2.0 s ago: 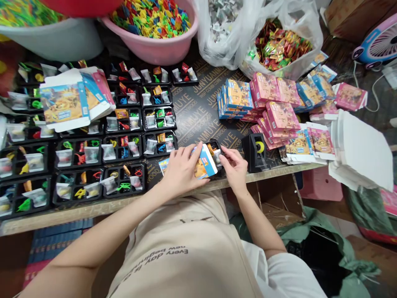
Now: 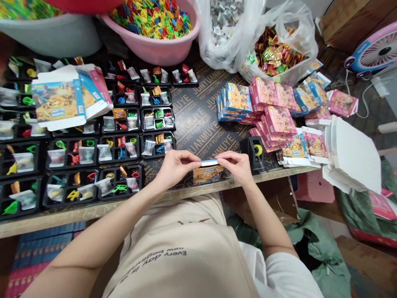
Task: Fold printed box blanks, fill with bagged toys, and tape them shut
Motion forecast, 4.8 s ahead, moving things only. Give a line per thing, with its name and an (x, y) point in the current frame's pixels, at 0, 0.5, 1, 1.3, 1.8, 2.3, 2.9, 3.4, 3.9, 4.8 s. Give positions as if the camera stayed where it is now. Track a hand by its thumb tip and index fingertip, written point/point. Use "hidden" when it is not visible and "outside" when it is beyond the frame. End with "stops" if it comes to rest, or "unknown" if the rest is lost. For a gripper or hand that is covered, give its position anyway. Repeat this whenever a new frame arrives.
blue printed toy box: (208, 171) (213, 171) (219, 159) (219, 159) (219, 159) (222, 159) (218, 158) (204, 138) (240, 88) (243, 92)
blue printed toy box: (58, 100) (58, 100) (58, 100) (58, 100) (58, 100) (58, 100) (58, 100) (58, 100) (61, 97) (179, 162)
left hand: (203, 164)/(202, 163) (208, 170)/(209, 171) (212, 161)/(229, 156) (212, 162)/(229, 156) (213, 161)/(227, 157) (212, 163)/(222, 160) (217, 180)/(220, 167) (193, 148)/(180, 134) (116, 119)/(112, 110) (176, 163)/(173, 155)
right hand: (216, 161)/(216, 160) (221, 170)/(219, 167) (263, 169)/(262, 169) (273, 172)/(271, 176) (270, 176)/(267, 178) (226, 164)/(217, 165) (228, 167)/(222, 169) (200, 153)/(210, 126) (230, 93)/(242, 83) (183, 159)/(192, 144)

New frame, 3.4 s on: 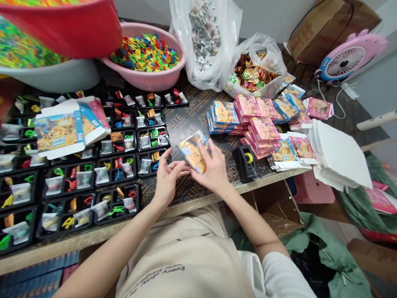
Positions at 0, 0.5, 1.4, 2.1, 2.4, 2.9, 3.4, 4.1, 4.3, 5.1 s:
blue printed toy box: (195, 151) (225, 105) stops
blue printed toy box: (59, 131) (50, 127) (167, 177) (183, 177) (195, 170) (199, 172) (198, 172) (209, 172) (212, 167) (217, 172)
left hand: (186, 162)/(174, 150) (113, 143)/(109, 135) (170, 178)/(167, 171) (186, 186)/(196, 168) (192, 175)/(192, 171) (191, 171)/(196, 169) (197, 169)/(196, 167) (204, 175)/(206, 172) (205, 170)/(215, 165) (205, 173)/(218, 168)
right hand: (194, 166)/(200, 140) (216, 109)/(226, 100) (177, 173)/(183, 159) (197, 184)/(193, 159) (197, 170)/(200, 165) (214, 167)/(206, 165) (213, 166)/(211, 164) (216, 178)/(215, 171) (259, 172)/(261, 166) (259, 181)/(259, 185)

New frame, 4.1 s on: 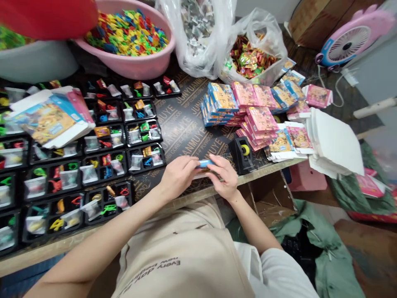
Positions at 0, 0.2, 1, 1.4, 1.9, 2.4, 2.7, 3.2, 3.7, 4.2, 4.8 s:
blue printed toy box: (202, 168) (203, 163) (208, 167) (209, 167) (211, 166) (206, 165) (197, 187) (139, 190) (117, 186) (160, 179) (176, 176)
black tray of toys: (146, 157) (146, 157) (146, 157) (146, 157) (146, 157) (146, 157) (146, 157) (145, 157) (157, 160) (186, 173) (194, 163)
left hand: (198, 170)/(200, 168) (199, 165)/(209, 159) (199, 168)/(213, 163) (202, 168)/(212, 161) (205, 173)/(213, 167) (198, 163)/(194, 153) (208, 194)/(207, 167) (148, 208)/(141, 160) (126, 195)/(104, 160) (164, 194)/(160, 156) (182, 187)/(178, 154)
right hand: (211, 173)/(209, 166) (254, 165)/(256, 159) (255, 173)/(255, 177) (234, 177)/(228, 172) (216, 174)/(207, 171) (220, 174)/(219, 169) (220, 181)/(208, 178) (160, 169)/(150, 143) (166, 171)/(150, 148) (192, 185)/(174, 161) (199, 161)/(199, 148)

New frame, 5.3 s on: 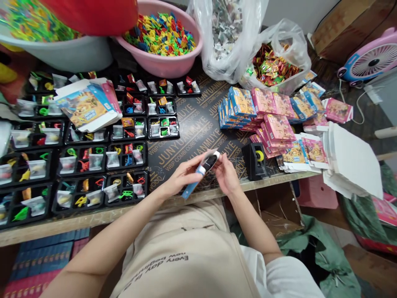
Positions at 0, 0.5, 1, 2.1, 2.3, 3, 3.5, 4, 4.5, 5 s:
blue printed toy box: (200, 174) (206, 177) (207, 177) (219, 180) (221, 166) (221, 170) (223, 167) (222, 168) (208, 121) (210, 116)
blue printed toy box: (84, 105) (84, 105) (84, 105) (84, 105) (84, 105) (84, 105) (84, 105) (84, 105) (84, 105) (81, 95)
left hand: (203, 177)/(210, 156) (199, 169)/(201, 169) (197, 171)/(199, 167) (213, 182)/(217, 179) (214, 171)/(225, 166) (213, 172)/(230, 170) (212, 170)/(226, 160) (218, 171)/(222, 169) (211, 135)/(214, 134) (126, 103)/(106, 90)
right hand: (225, 152)/(212, 153) (219, 160)/(219, 152) (217, 165)/(215, 163) (227, 182)/(226, 179) (267, 173)/(268, 168) (267, 180)/(266, 183) (240, 181)/(234, 174) (222, 175)/(216, 174) (222, 171)/(220, 174) (221, 172)/(220, 173)

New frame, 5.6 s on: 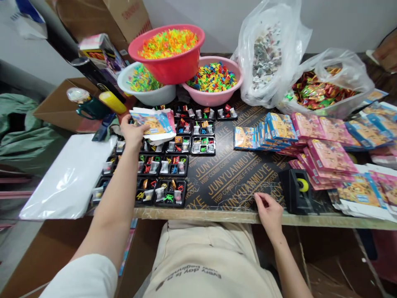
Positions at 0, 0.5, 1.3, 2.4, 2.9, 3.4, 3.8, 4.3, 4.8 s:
blue printed toy box: (152, 123) (240, 186) (240, 185) (245, 183) (255, 185) (260, 186) (258, 185) (255, 182) (251, 183)
left hand: (155, 118)/(140, 120) (233, 208)/(243, 182) (230, 178)/(235, 179) (231, 186)/(238, 184) (230, 182)/(243, 183) (244, 181)/(251, 181) (241, 181)/(253, 180) (238, 184)/(251, 184) (242, 183)/(253, 187)
right hand: (255, 194)/(253, 195) (237, 186)/(250, 186) (243, 186)/(243, 180) (251, 187)/(247, 183) (317, 207)/(314, 205) (317, 215)/(314, 218) (315, 215)/(310, 213) (256, 189)/(247, 185) (268, 160)/(264, 161)

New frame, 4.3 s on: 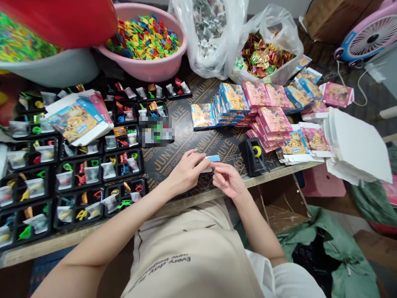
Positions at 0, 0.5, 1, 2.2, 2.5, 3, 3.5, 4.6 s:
blue printed toy box: (210, 162) (210, 165) (197, 165) (183, 174) (191, 169) (194, 175) (200, 173) (203, 176)
black tray of toys: (177, 89) (177, 89) (178, 88) (219, 148) (214, 167) (215, 173) hidden hidden
left hand: (199, 167)/(212, 164) (202, 166)/(213, 166) (205, 179)/(202, 156) (185, 184)/(190, 162) (196, 185)/(192, 151) (198, 189)/(203, 160) (206, 182)/(205, 154) (207, 163)/(203, 162)
right hand: (215, 168)/(207, 166) (223, 136)/(221, 137) (182, 101)/(173, 76) (222, 163)/(218, 136) (218, 181)/(212, 155) (212, 185)/(209, 157) (211, 168)/(207, 165) (212, 167)/(210, 163)

